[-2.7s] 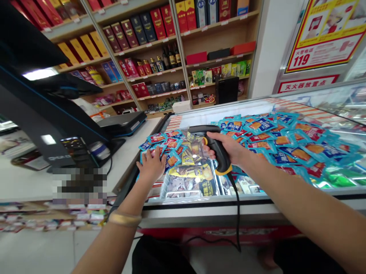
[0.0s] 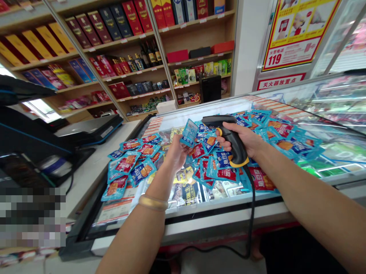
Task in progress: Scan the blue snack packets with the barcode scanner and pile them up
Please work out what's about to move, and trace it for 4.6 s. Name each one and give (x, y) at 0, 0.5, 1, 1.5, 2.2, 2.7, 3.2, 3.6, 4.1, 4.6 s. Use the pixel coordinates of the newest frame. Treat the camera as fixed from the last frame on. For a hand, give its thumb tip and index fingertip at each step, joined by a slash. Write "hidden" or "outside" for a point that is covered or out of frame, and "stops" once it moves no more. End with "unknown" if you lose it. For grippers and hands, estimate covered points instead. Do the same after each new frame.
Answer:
black and yellow barcode scanner: (231, 137) (200, 144) (192, 145) (233, 133) (224, 141) (223, 145) (222, 144) (195, 146) (189, 149) (231, 134)
blue snack packet: (189, 133) (129, 148) hidden hidden hidden hidden hidden hidden hidden hidden
blue snack packet: (197, 151) (197, 152) (196, 152) (196, 153) (181, 141) (173, 136) (170, 136) (119, 140) (113, 160) hidden
left hand: (183, 135)/(191, 136) (141, 148)/(137, 140) (138, 155)/(127, 145) (198, 164)/(195, 142) (177, 137)/(185, 140) (166, 134)/(179, 133) (165, 133)/(176, 133) (127, 144)/(127, 136) (126, 153)/(123, 146) (196, 160)/(194, 139)
right hand: (219, 124)/(219, 132) (189, 132)/(190, 140) (181, 133)/(181, 142) (222, 120)/(220, 126) (211, 130)/(212, 138) (209, 135)/(210, 144) (208, 134)/(210, 142) (182, 135)/(183, 144) (176, 137)/(178, 146) (220, 121)/(219, 127)

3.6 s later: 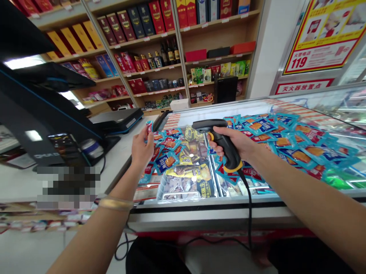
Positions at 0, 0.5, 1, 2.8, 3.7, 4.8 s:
black and yellow barcode scanner: (222, 141) (215, 143) (257, 133) (237, 138) (243, 133) (271, 137)
blue snack packet: (149, 129) (142, 147) hidden hidden hidden hidden
blue snack packet: (221, 146) (220, 147) (219, 147) (175, 128) hidden hidden
left hand: (154, 133)/(152, 127) (151, 142)/(147, 136) (215, 156)/(214, 136) (178, 128)/(176, 124) (201, 144)/(198, 131) (216, 128)/(222, 134)
right hand: (210, 129)/(210, 138) (203, 131)/(204, 139) (247, 119)/(245, 125) (225, 127)/(225, 135) (232, 121)/(231, 128) (259, 125)/(258, 131)

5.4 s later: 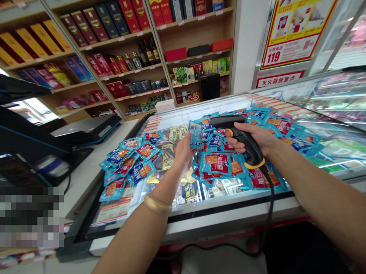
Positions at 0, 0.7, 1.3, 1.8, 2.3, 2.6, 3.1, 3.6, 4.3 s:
black and yellow barcode scanner: (243, 136) (194, 143) (201, 134) (236, 124) (235, 126) (231, 131) (228, 133) (216, 133) (179, 146)
blue snack packet: (195, 135) (130, 138) hidden hidden hidden hidden hidden hidden hidden
blue snack packet: hidden hidden hidden (205, 125) (201, 127) (184, 130) (189, 132) (158, 123) (113, 159)
left hand: (187, 130)/(199, 134) (136, 137)/(133, 130) (155, 144)/(150, 134) (211, 129)/(203, 122) (205, 132)/(199, 128) (178, 130)/(190, 129) (182, 133)/(195, 131) (159, 127)/(160, 120) (136, 150)/(127, 141)
right hand: (230, 125)/(230, 133) (182, 131)/(181, 140) (190, 123)/(188, 130) (227, 113)/(224, 118) (226, 114)/(223, 120) (220, 118)/(218, 125) (216, 121)/(216, 130) (206, 121)/(205, 128) (168, 135)/(167, 143)

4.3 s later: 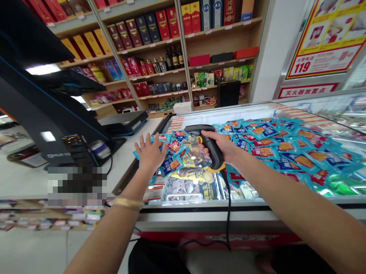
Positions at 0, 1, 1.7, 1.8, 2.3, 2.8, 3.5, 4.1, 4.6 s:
black and yellow barcode scanner: (209, 144) (255, 135) (253, 137) (253, 137) (244, 136) (194, 147) (241, 133) (255, 138) (253, 140)
blue snack packet: hidden (219, 136) (215, 129) (215, 129) (197, 123) (150, 146) hidden hidden hidden
blue snack packet: hidden hidden hidden hidden (220, 141) (220, 141) (220, 141) (220, 141) (218, 132)
left hand: (165, 143)/(158, 135) (224, 139)/(217, 134) (208, 129)/(217, 130) (208, 129)/(216, 130) (197, 127)/(194, 123) (157, 147)/(156, 140) (204, 140)/(196, 128) (222, 146)/(216, 136) (211, 131)/(218, 135)
right hand: (200, 133)/(200, 140) (246, 122)/(244, 129) (243, 125)/(242, 132) (243, 125)/(242, 132) (235, 124)/(234, 131) (185, 137)/(185, 143) (233, 122)/(231, 127) (245, 127)/(244, 133) (244, 129)/(242, 135)

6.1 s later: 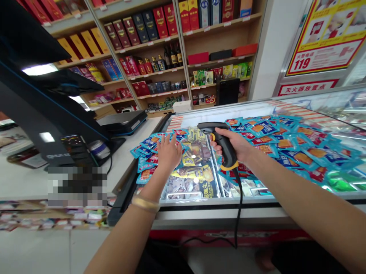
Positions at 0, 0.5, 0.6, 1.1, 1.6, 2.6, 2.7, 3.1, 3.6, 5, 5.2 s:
black and yellow barcode scanner: (222, 142) (264, 134) (261, 136) (256, 138) (256, 139) (255, 139) (255, 139) (255, 140) (227, 141) (256, 134) (253, 137)
blue snack packet: hidden (220, 141) (220, 140) (219, 141) (216, 144) (213, 132) (214, 133) (214, 133) (172, 133) hidden hidden
left hand: (179, 143)/(176, 135) (224, 144)/(218, 134) (224, 143)/(217, 135) (214, 143)/(216, 137) (220, 146)/(219, 145) (210, 134)/(213, 130) (211, 134)/(215, 131) (211, 135)/(214, 131) (174, 137)/(176, 128) (213, 135)/(219, 135) (211, 133)/(213, 131)
right hand: (213, 131)/(213, 138) (254, 121)/(253, 128) (252, 123)/(251, 130) (247, 126)/(245, 133) (247, 128)/(244, 134) (246, 128)/(245, 134) (245, 128)/(245, 134) (245, 127)/(246, 135) (218, 128)/(218, 136) (247, 123)/(246, 128) (244, 125)/(243, 131)

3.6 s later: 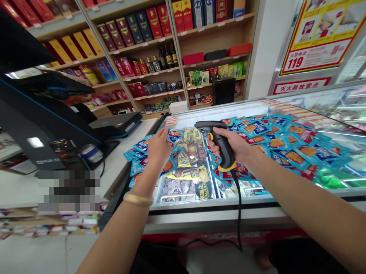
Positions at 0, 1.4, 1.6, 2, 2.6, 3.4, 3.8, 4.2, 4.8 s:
black and yellow barcode scanner: (220, 142) (249, 134) (246, 137) (244, 139) (240, 139) (228, 140) (274, 151) (288, 183) (261, 195)
blue snack packet: hidden (209, 133) (203, 133) (208, 134) (198, 129) hidden hidden hidden hidden
blue snack packet: (234, 164) (234, 164) (234, 164) (234, 164) (234, 164) (236, 164) (237, 165) (226, 162) (204, 164)
left hand: (168, 139)/(170, 129) (208, 136)/(213, 135) (205, 134)/(207, 132) (211, 134)/(210, 134) (195, 124)/(200, 128) (175, 142)/(171, 133) (236, 172)/(233, 146) (227, 163)/(230, 159) (205, 164)/(205, 162)
right hand: (210, 129)/(211, 137) (240, 123)/(239, 129) (237, 126)/(236, 132) (234, 128)/(232, 135) (230, 127)/(229, 134) (218, 128)/(219, 136) (263, 138)/(261, 145) (281, 167)/(270, 173) (248, 181)/(247, 186)

